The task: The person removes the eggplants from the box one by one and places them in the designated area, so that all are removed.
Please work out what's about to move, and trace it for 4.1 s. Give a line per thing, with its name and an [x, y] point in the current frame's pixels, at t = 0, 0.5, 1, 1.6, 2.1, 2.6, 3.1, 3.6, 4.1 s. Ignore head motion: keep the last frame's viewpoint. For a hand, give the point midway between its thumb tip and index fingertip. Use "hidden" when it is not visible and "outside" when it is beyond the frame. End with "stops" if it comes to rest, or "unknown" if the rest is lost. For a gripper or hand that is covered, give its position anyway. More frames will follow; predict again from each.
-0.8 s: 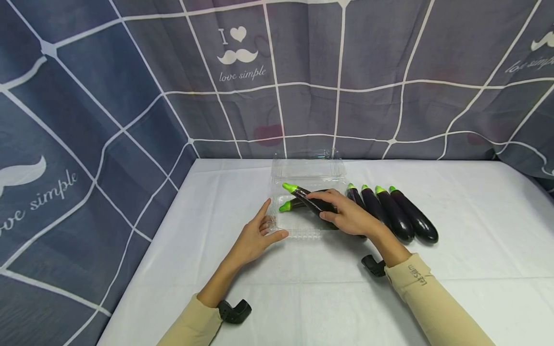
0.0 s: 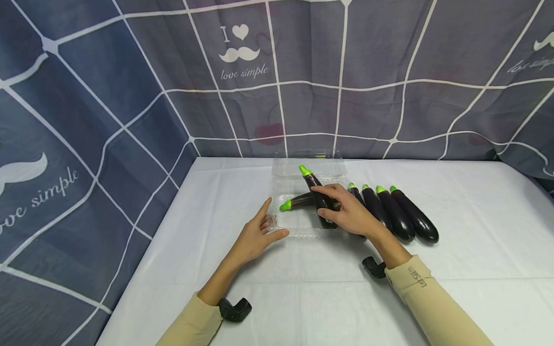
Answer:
dark purple eggplant with green stem: [319, 197] [321, 195] [322, 193] [326, 190] [339, 193] [354, 198] [377, 205] [397, 212] [420, 213]
right hand: [313, 200] [315, 197] [317, 195] [321, 190] [334, 193] [350, 198] [372, 205] [393, 213] [418, 212]

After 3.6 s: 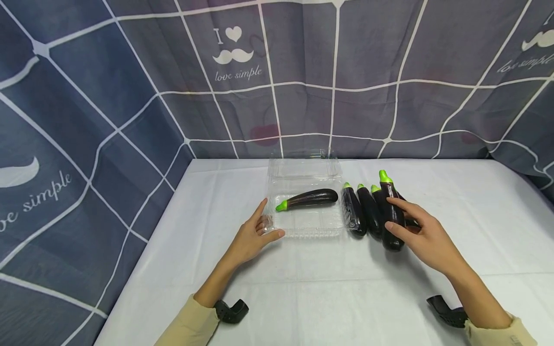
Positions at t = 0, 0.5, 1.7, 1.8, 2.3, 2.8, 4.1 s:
dark purple eggplant with green stem: [391, 211] [414, 212] [447, 211] [447, 211] [441, 217] [438, 215] [427, 214]
right hand: [387, 212] [411, 211] [446, 203] [446, 204] [439, 209] [434, 207] [430, 210]

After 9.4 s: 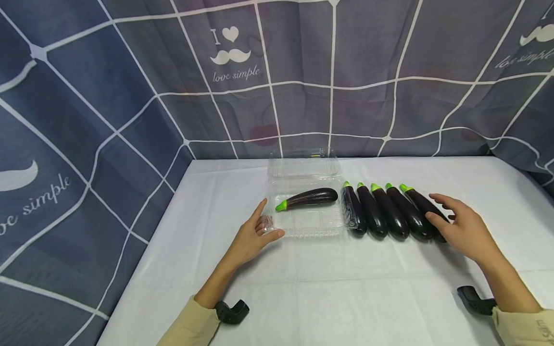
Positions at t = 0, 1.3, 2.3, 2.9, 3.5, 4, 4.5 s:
right hand: [431, 204] [383, 211] [343, 208] [318, 199] [308, 196] [307, 201] [307, 206]

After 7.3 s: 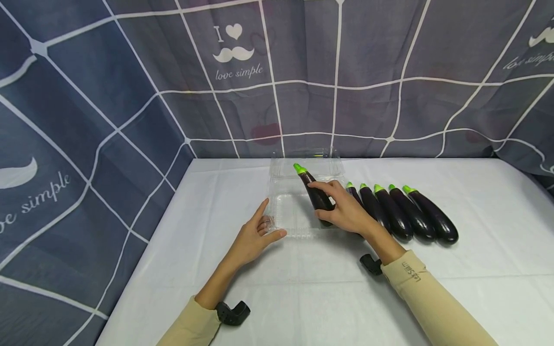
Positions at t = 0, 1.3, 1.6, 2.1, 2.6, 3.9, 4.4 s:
curved dark purple eggplant with green stem: [316, 194] [317, 188] [323, 188] [336, 191] [352, 196] [432, 205] [450, 209]
right hand: [310, 199] [312, 192] [318, 192] [333, 194] [350, 200] [431, 211] [450, 211]

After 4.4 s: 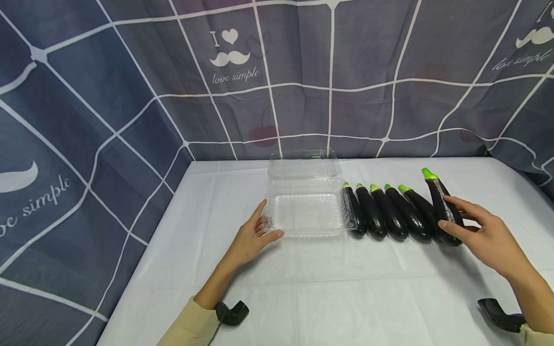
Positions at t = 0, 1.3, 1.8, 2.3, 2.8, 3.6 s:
right hand: [444, 208] [454, 210] [452, 211] [456, 213] stops

